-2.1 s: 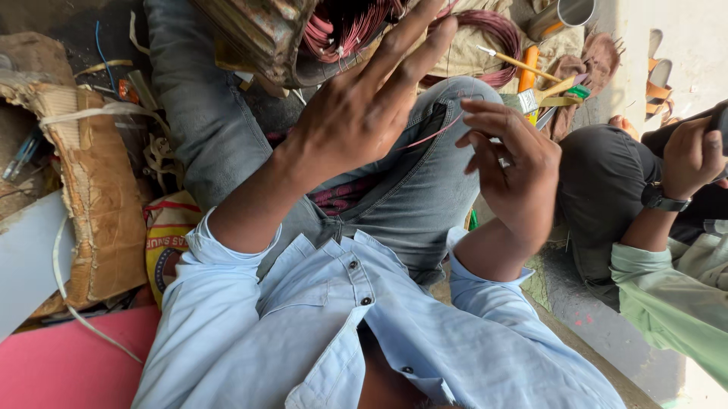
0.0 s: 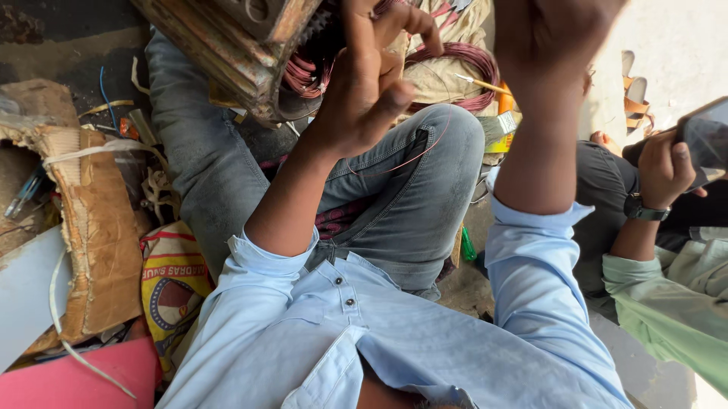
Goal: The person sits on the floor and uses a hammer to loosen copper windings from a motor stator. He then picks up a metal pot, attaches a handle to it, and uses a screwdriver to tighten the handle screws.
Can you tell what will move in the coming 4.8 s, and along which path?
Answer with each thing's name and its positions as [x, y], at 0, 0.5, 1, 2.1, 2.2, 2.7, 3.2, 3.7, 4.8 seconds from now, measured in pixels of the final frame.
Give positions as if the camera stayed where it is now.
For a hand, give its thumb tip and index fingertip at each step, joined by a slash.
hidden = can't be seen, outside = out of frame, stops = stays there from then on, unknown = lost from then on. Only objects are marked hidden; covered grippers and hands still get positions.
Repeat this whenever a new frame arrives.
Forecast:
left hand: [392, 85]/outside [396, 82]/outside [424, 113]/outside [447, 54]/outside [443, 45]/outside [400, 51]/outside [414, 53]/[397, 3] [413, 81]/[393, 25] [275, 138]/[270, 124]

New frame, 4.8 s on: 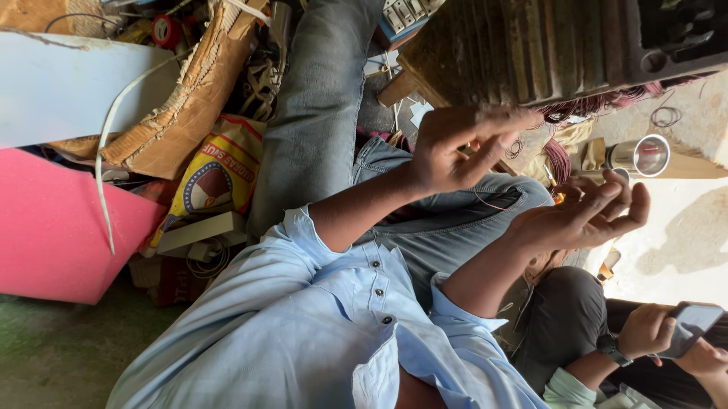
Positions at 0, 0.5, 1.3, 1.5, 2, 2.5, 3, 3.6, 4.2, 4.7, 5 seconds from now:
aluminium pressure cooker pot: hidden hidden hidden hidden hidden [294, 57] [397, 240] [414, 205] [414, 212] [424, 204] [416, 204]
white plastic bag: hidden hidden hidden hidden hidden outside [438, 193] [595, 290] [560, 275] stops
brown wooden stick: hidden hidden hidden hidden hidden [329, 34] [407, 223] [649, 352] [576, 303] [523, 268] [523, 268]
curved black pot handle: hidden hidden hidden hidden hidden hidden hidden [398, 206] [398, 210] [483, 242] [538, 262]
left hand: [513, 137]/[528, 126] [418, 11]/[422, 2] unknown
right hand: [619, 188]/[641, 187] [580, 170]/[598, 171] [539, 167]/[543, 168] [534, 166]/[538, 168] [552, 161]/[549, 166] [480, 188]/[491, 186] [431, 235]/[434, 209] [640, 327]/[637, 331] [506, 260]/[522, 256] [398, 233]/[403, 212] [528, 279]/[547, 265]

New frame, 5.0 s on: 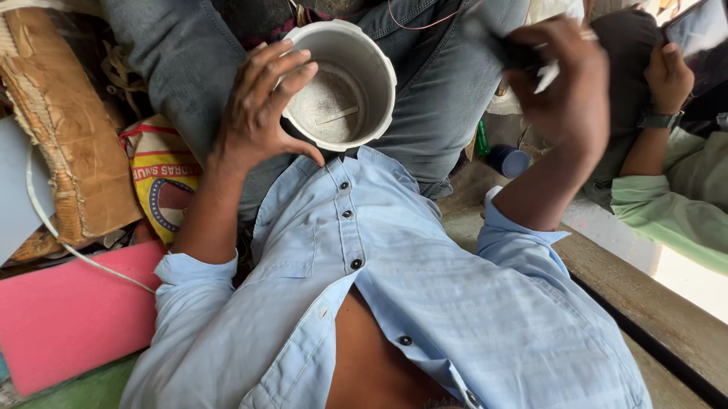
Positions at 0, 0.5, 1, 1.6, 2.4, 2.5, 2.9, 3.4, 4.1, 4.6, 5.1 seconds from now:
aluminium pressure cooker pot: [336, 86] [314, 111] [336, 106] [331, 96] [339, 88] [337, 87] [331, 82] [321, 78] [313, 82] [316, 87] [320, 86]
curved black pot handle: [512, 51] [533, 28] [526, 41] stops
left hand: [329, 160]/[312, 83] [242, 116]/[253, 111] [342, 109]/[311, 92] [334, 100]/[334, 85] [347, 88]/[337, 83] [351, 81]/[335, 73] [349, 81]/[318, 29] [308, 33]/[305, 24] [301, 44]/[292, 33] [299, 47]/[289, 42] [300, 45]/[292, 40]
right hand: [510, 79]/[521, 48] [521, 38]/[532, 27] [326, 136]/[346, 86] [347, 79]/[373, 72] outside/[606, 0] outside/[565, 9] [333, 80]/[353, 75] [338, 54]/[336, 40] [328, 53]/[338, 45] [332, 63]/[330, 53] [332, 60]/[332, 51]

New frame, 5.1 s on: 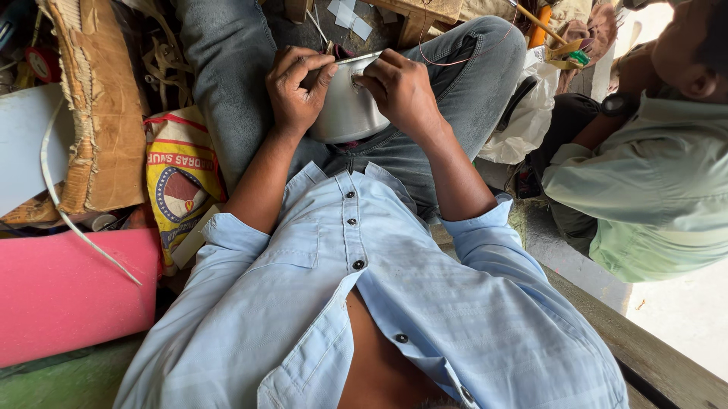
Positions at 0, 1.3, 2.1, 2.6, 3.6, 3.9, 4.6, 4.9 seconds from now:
black pot handle with metal bracket: hidden hidden [707, 129] [707, 129] [707, 129] [707, 129] [504, 114] [391, 103]
small metal screw: hidden [357, 79] [396, 87] [387, 108] hidden hidden hidden hidden
left hand: [336, 63]/[329, 59] [338, 65]/[331, 58] [361, 93]/[354, 78] [386, 115]/[381, 104] [361, 63]/[355, 53] [352, 65]/[347, 54] [331, 63]/[335, 52] [393, 153]/[375, 94]
right hand: [361, 81]/[362, 73] [367, 84]/[367, 73] [390, 91]/[390, 82] [394, 112]/[388, 99] [687, 105]/[695, 103] unknown

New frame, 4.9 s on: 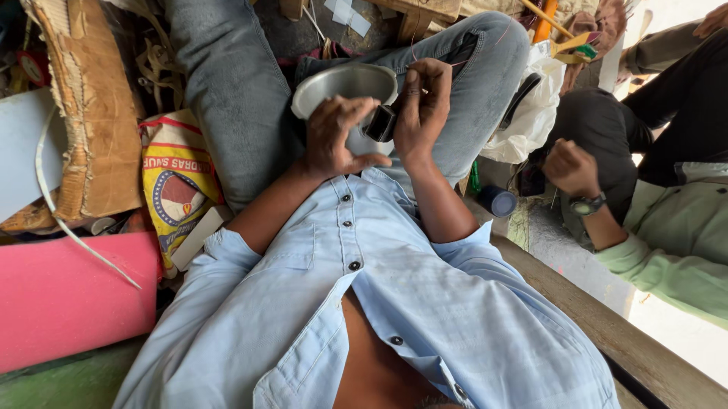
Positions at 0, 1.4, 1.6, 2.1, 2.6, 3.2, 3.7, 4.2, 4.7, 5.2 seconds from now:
aluminium pressure cooker pot: [347, 105] [340, 116] [340, 116] [340, 116] [338, 116] [334, 97] [335, 99] [328, 93] stops
black pot handle with metal bracket: [384, 120] [346, 144] [347, 144] [344, 137] [345, 92] [355, 75] [343, 66] [319, 57] [314, 37] [303, 43]
left hand: [390, 161]/[371, 101] [341, 99]/[366, 88] [338, 94]/[367, 89] [355, 82]/[367, 72] [344, 113]/[333, 77] [356, 89]/[340, 39] [354, 92]/[325, 37] [341, 74]/[326, 45] [318, 70]/[305, 12] [303, 58]/[311, 22]
right hand: [412, 71]/[412, 68] [351, 126]/[359, 117] [353, 124]/[360, 116] [358, 106]/[364, 67] [368, 83]/[371, 67] [359, 70]/[361, 54] [356, 66]/[362, 58] [352, 72]/[361, 49] [344, 63]/[339, 47] [347, 64]/[330, 55]

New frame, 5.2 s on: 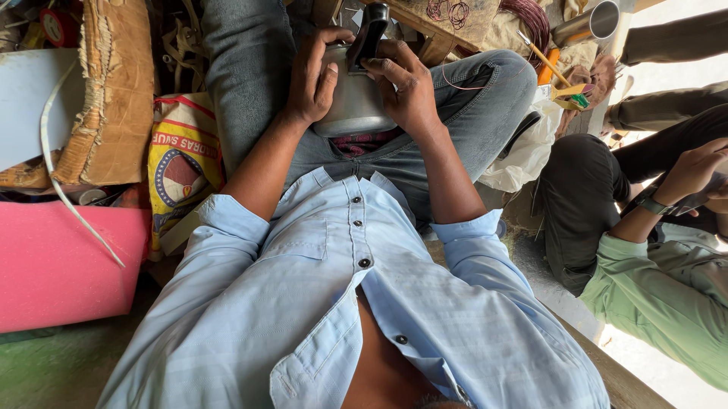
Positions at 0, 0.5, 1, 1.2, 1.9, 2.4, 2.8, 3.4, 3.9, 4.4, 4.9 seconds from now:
aluminium pressure cooker pot: [355, 93] [356, 92] [357, 95] [357, 95] [352, 96] [316, 129] [313, 130] [329, 133] [354, 135] stops
black pot handle with metal bracket: [367, 36] [362, 35] [368, 39] [369, 36] [353, 22] [313, 34] [306, 38] [332, 34] [369, 34] [348, 50] [354, 53]
left hand: [339, 59]/[350, 27] [340, 62]/[353, 32] [362, 73]/[359, 43] [363, 72]/[359, 43] [334, 38]/[345, 22] [302, 53]/[311, 44] [290, 48]/[301, 45] [316, 47]/[327, 47] [356, 58]/[368, 63] [322, 55]/[334, 33] [349, 83]/[343, 57]
right hand: [376, 72]/[363, 60] [375, 74]/[361, 59] [373, 74]/[364, 60] [371, 72]/[366, 56] [360, 61]/[354, 44] [337, 53]/[329, 41] [320, 69]/[310, 49] [339, 77]/[333, 58] [368, 85]/[365, 69] [366, 78]/[356, 64] [372, 66]/[355, 64]

